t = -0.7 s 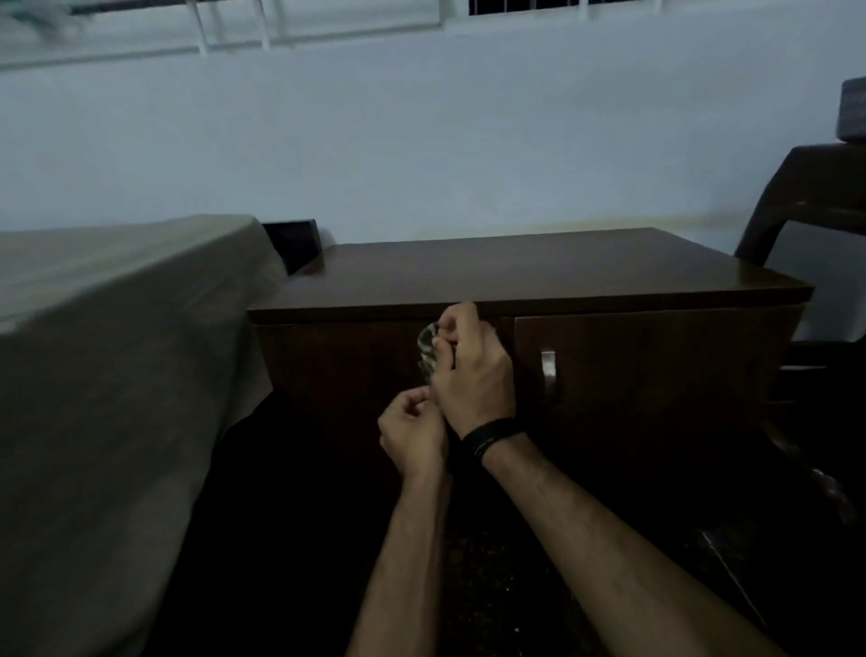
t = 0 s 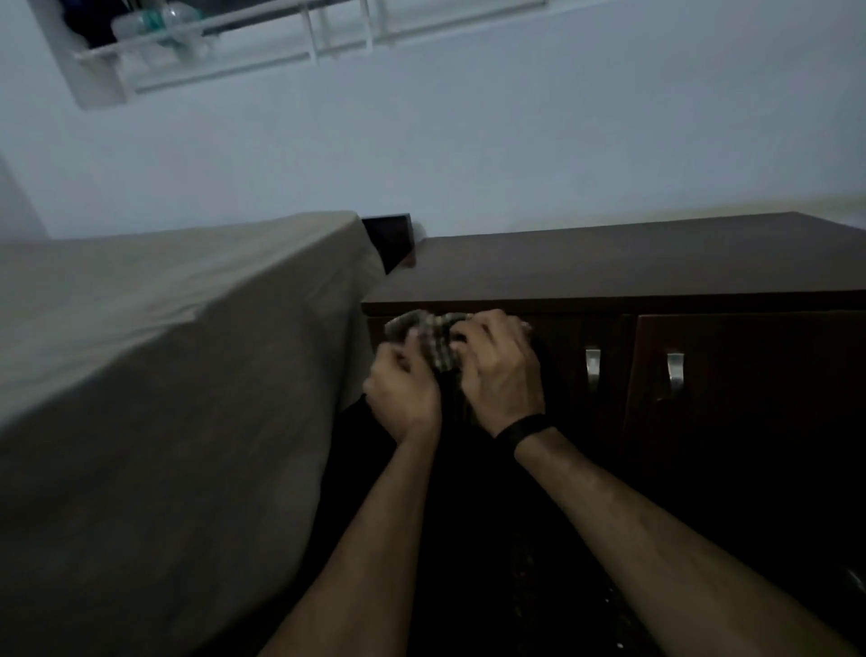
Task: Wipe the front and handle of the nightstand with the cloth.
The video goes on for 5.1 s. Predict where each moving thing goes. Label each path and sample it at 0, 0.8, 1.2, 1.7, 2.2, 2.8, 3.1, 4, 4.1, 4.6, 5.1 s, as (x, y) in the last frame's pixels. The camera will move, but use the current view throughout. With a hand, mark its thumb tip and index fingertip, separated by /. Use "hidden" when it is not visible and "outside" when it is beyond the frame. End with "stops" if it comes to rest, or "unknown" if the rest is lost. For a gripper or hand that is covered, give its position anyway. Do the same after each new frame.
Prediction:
checkered cloth: (436, 344) (490, 334) (665, 350) outside outside (669, 434) (624, 430) (554, 380) (560, 361) (624, 297) (673, 133)
left hand: (413, 324)/(418, 355) (464, 314)/(462, 350) (660, 304)/(614, 336) outside outside/(865, 411) (663, 426)/(622, 450) (619, 424)/(594, 461) (538, 389)/(547, 405) (545, 364)/(539, 382) (583, 247)/(561, 268) (635, 67)/(600, 128)
right hand: (468, 342)/(465, 333) (526, 337)/(514, 325) (716, 327)/(712, 317) outside outside (696, 445)/(698, 428) (650, 445)/(649, 426) (594, 382)/(578, 367) (612, 354)/(597, 332) (684, 264)/(661, 242) (725, 61)/(743, 56)

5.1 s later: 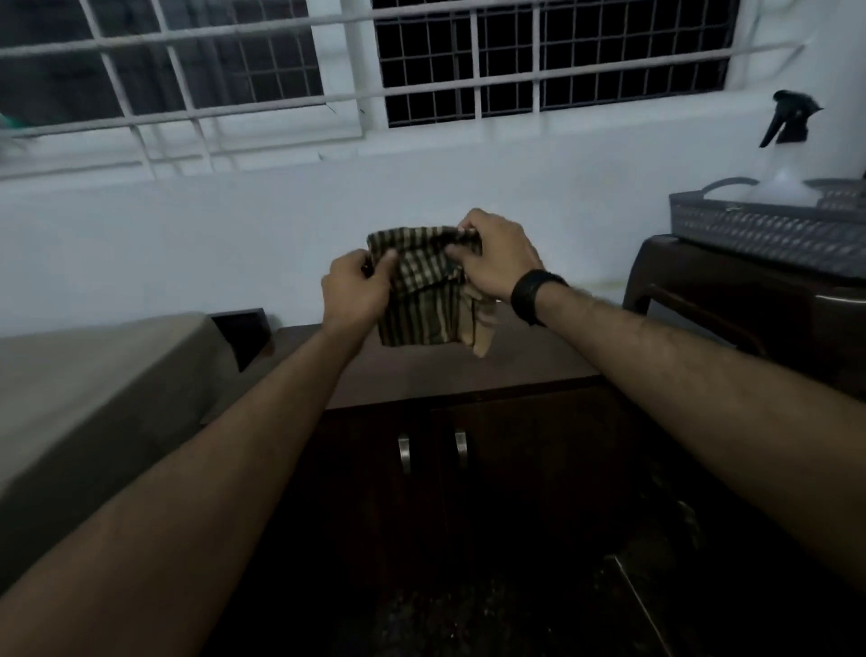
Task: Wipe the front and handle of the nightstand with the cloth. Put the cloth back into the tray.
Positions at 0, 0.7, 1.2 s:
checkered cloth: (428, 287) (518, 271) (687, 131)
left hand: (392, 248)/(382, 279) (528, 248)/(534, 266) (682, 146)/(679, 143)
right hand: (449, 244)/(461, 240) (512, 211)/(512, 225) (672, 77)/(672, 93)

